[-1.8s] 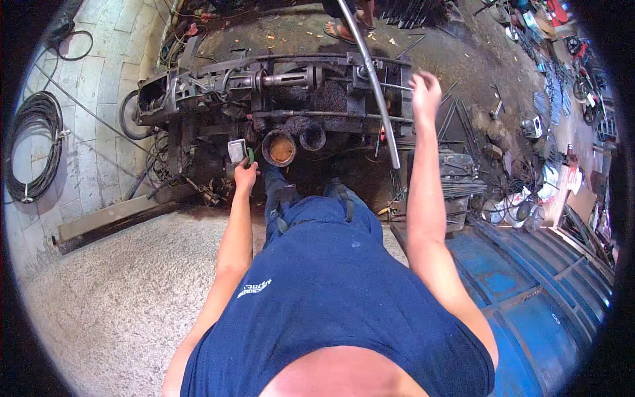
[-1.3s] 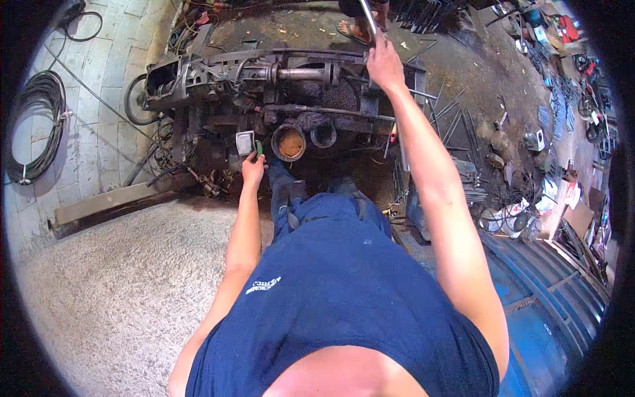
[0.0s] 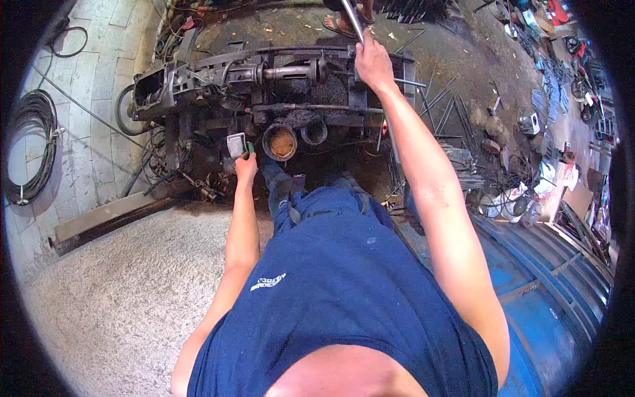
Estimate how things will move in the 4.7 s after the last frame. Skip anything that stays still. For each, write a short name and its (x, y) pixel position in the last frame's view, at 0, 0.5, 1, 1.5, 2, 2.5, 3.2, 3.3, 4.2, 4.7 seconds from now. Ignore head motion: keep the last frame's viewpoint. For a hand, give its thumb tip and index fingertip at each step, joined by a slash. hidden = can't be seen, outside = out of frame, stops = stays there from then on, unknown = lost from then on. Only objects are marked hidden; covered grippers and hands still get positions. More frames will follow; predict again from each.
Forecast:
left hand: (252, 153)/(250, 153) (255, 152)/(252, 154) (254, 152)/(252, 155) (251, 153)/(247, 156) (254, 151)/(253, 155) (253, 151)/(254, 157) (254, 150)/(253, 155) (254, 151)/(253, 155) (254, 150)/(252, 154) (265, 162)/(257, 166)

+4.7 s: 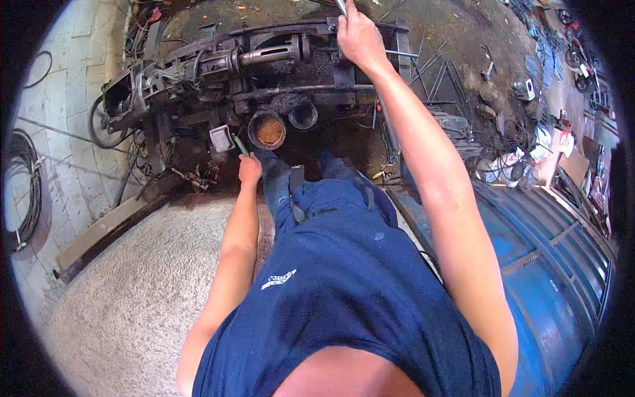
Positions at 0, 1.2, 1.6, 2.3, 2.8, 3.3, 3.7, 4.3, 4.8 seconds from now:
green switch lever: (241, 146) (247, 148) (238, 154) hidden hidden (215, 151) stops
long screwdriver with red handle: (375, 114) (362, 119) (357, 140) (123, 118) (128, 110) (136, 88) (140, 88) (137, 80) (137, 83)
spoked pulley wheel: (109, 121) (109, 121) (109, 121) (112, 120) (110, 122) (118, 118) (123, 118) (122, 116) (114, 121)
long steel handle bar: (365, 50) (33, 153) stops
left hand: (253, 153)/(244, 157) (254, 164)/(245, 160) (234, 145)/(228, 138) (99, 108)/(96, 113) (98, 129)/(103, 129) (104, 102)/(106, 107) (107, 94)/(110, 103) (106, 91)/(108, 101) (99, 106)/(103, 112)
right hand: (342, 16)/(353, 2) (357, 133)/(360, 127) (364, 158)/(365, 157) (141, 127)/(141, 137) (142, 122)/(139, 134) (125, 84)/(140, 73) (127, 86)/(143, 75) (123, 76)/(135, 66) (123, 81)/(135, 71)

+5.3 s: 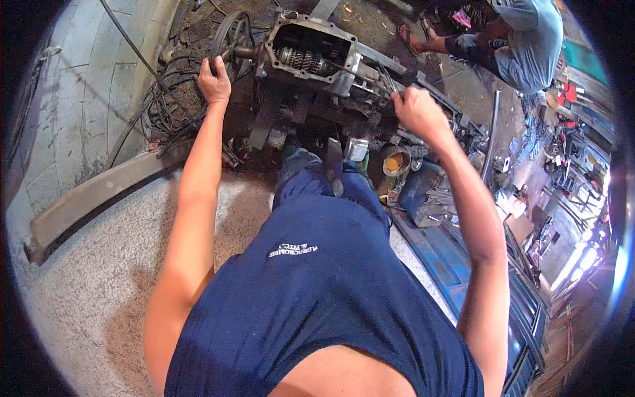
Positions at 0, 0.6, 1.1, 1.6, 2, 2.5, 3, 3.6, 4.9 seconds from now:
long screwdriver with red handle: (390, 82) (369, 72) (370, 76) (372, 78) (374, 79) (377, 72) (360, 90) (372, 77) (374, 74)
left hand: (219, 57)/(215, 60) (231, 24)/(217, 26) (222, 42)/(211, 44) (239, 15)/(227, 22) (238, 15)/(223, 18) (235, 18)/(219, 20) (222, 55)/(214, 56) (236, 20)/(224, 24) (225, 45)/(215, 43)
right hand: (396, 93)/(406, 103) (391, 73)/(407, 75) (392, 79)/(405, 84) (398, 91)/(401, 95) (395, 86)/(404, 94) (402, 83)/(406, 85) (381, 103)/(387, 114) (396, 84)/(406, 90) (398, 84)/(406, 89)

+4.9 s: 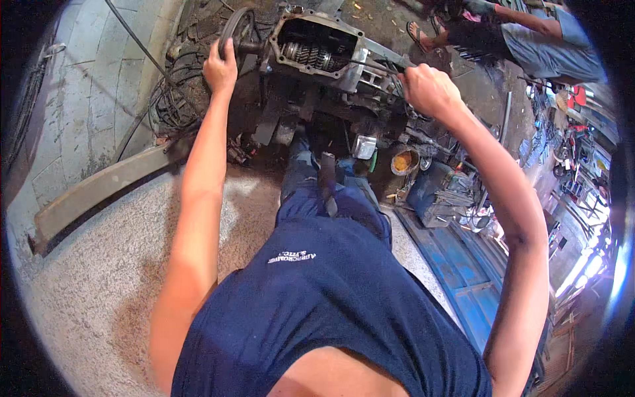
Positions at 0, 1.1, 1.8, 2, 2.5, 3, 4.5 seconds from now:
long screwdriver with red handle: (382, 69) (443, 189) (463, 168) (463, 175) stops
spoked pulley wheel: (237, 46) (253, 48) stops
long steel handle bar: (504, 134) (504, 134) (504, 134) (504, 134) (503, 175) (514, 181) (499, 161)
left hand: (231, 40)/(221, 37) (325, 159)/(318, 151) (365, 159)/(362, 158) (365, 152)/(368, 159) (367, 146)/(370, 149) (370, 148)/(373, 151) (362, 150)/(368, 153)
right hand: (407, 79)/(416, 85) (435, 203)/(430, 203) (456, 168)/(457, 167) (476, 175)/(476, 173) (487, 135)/(500, 128) (489, 131)/(493, 130) (488, 130)/(490, 129)

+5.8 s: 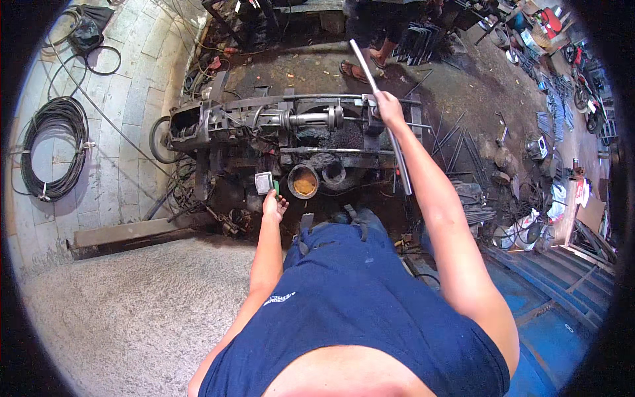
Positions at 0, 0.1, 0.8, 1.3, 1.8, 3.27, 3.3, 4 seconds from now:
left hand: (272, 188)/(277, 193) (275, 186)/(279, 190) (273, 198)/(272, 198) stops
right hand: (376, 93)/(374, 97) (395, 98)/(388, 99) (397, 106)/(398, 98) (390, 103)/(394, 93) (388, 102)/(392, 93) (397, 101)/(392, 97) stops

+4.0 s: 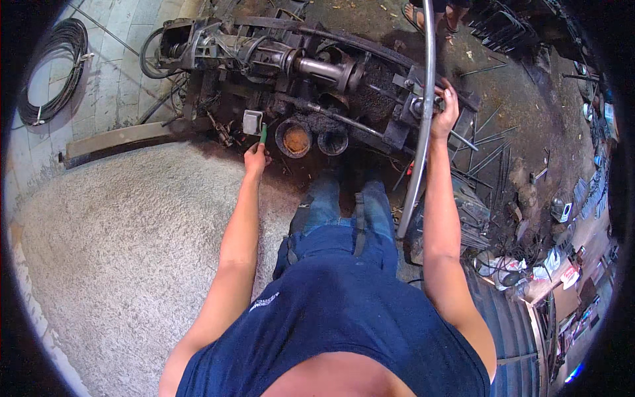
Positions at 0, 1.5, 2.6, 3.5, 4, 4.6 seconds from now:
long steel handle bar: (428, 107) (428, 107) (430, 105) (433, 119) stops
left hand: (261, 143)/(264, 143) (263, 145)/(263, 143) (274, 136)/(272, 129) stops
right hand: (447, 91)/(441, 79) (434, 86)/(434, 70) (415, 89)/(436, 58) (421, 85)/(440, 69) (420, 85)/(442, 73) (425, 86)/(444, 74)

